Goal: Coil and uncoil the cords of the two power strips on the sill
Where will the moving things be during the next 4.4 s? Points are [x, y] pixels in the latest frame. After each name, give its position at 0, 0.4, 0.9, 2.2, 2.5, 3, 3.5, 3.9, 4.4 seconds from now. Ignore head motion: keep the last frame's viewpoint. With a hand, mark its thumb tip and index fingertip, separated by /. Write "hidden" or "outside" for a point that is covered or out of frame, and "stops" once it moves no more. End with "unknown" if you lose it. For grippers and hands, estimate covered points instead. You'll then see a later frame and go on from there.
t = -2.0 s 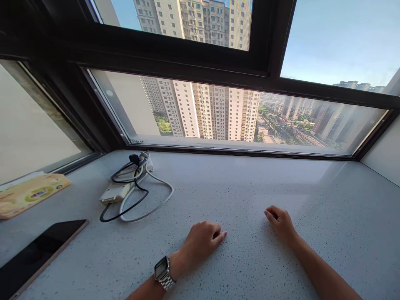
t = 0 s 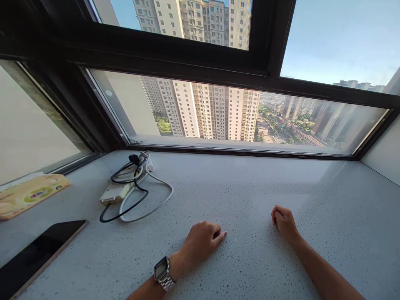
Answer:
right hand: [275, 214]/[274, 221] [275, 214]/[277, 220] [275, 213]/[278, 220] [276, 214]/[279, 216] [276, 214]/[278, 214] stops

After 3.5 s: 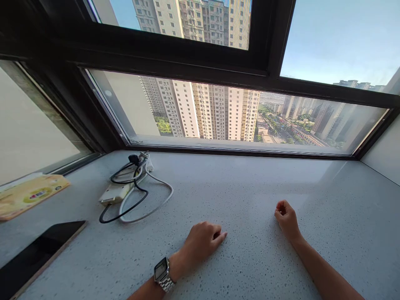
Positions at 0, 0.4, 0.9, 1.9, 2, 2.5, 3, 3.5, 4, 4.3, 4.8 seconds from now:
left hand: [226, 233]/[211, 240] [226, 233]/[211, 240] [226, 232]/[211, 240] [226, 231]/[210, 239] [226, 229]/[209, 236] [215, 216]/[201, 225] [230, 230]/[210, 237] stops

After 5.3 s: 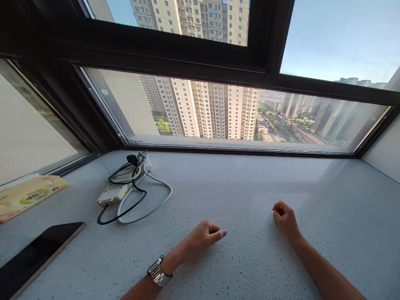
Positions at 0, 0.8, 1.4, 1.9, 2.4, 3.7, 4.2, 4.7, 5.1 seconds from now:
left hand: [229, 232]/[210, 237] [229, 232]/[210, 238] [229, 232]/[210, 238] [229, 233]/[209, 238] [230, 233]/[210, 238] [245, 220]/[249, 222] [244, 219]/[247, 223] [245, 219]/[247, 225] [243, 221]/[245, 227]
right hand: [275, 213]/[274, 213] [275, 213]/[276, 214] [275, 213]/[275, 214] [276, 213]/[277, 215] [274, 212]/[274, 214] [257, 229]/[249, 224] [257, 231]/[251, 226] [258, 228]/[252, 226] [257, 232]/[251, 230]

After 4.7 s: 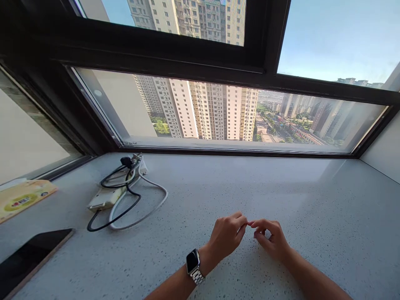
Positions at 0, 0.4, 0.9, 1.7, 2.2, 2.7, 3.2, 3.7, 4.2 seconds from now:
left hand: [243, 223]/[245, 229] [241, 224]/[243, 231] [239, 217]/[236, 223] [250, 230]/[247, 236] [243, 224]/[246, 227] [240, 224]/[242, 230] [239, 225]/[239, 231] [238, 219]/[237, 226] [241, 212]/[238, 222]
right hand: [256, 232]/[250, 229] [256, 236]/[249, 234] [253, 238]/[246, 229] [258, 236]/[257, 241] [252, 239]/[250, 240] [251, 243]/[249, 242] [249, 243]/[248, 243] [250, 244]/[243, 232] [252, 235]/[248, 230]

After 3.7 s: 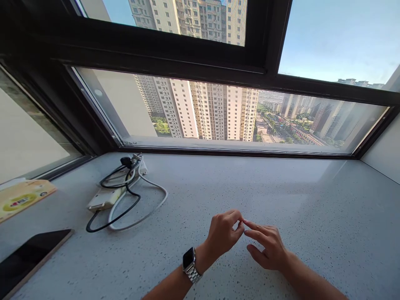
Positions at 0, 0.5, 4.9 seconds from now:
left hand: [239, 220]/[237, 227] [241, 213]/[238, 223] [267, 265]/[264, 259]
right hand: [250, 245]/[243, 233] [252, 236]/[248, 231] unknown

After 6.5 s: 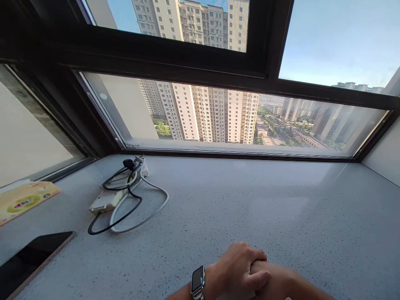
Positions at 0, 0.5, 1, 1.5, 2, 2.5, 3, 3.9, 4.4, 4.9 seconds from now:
left hand: [270, 276]/[263, 278] [265, 270]/[263, 266] [266, 282]/[262, 276] [258, 250]/[256, 217] [239, 234]/[238, 212] stops

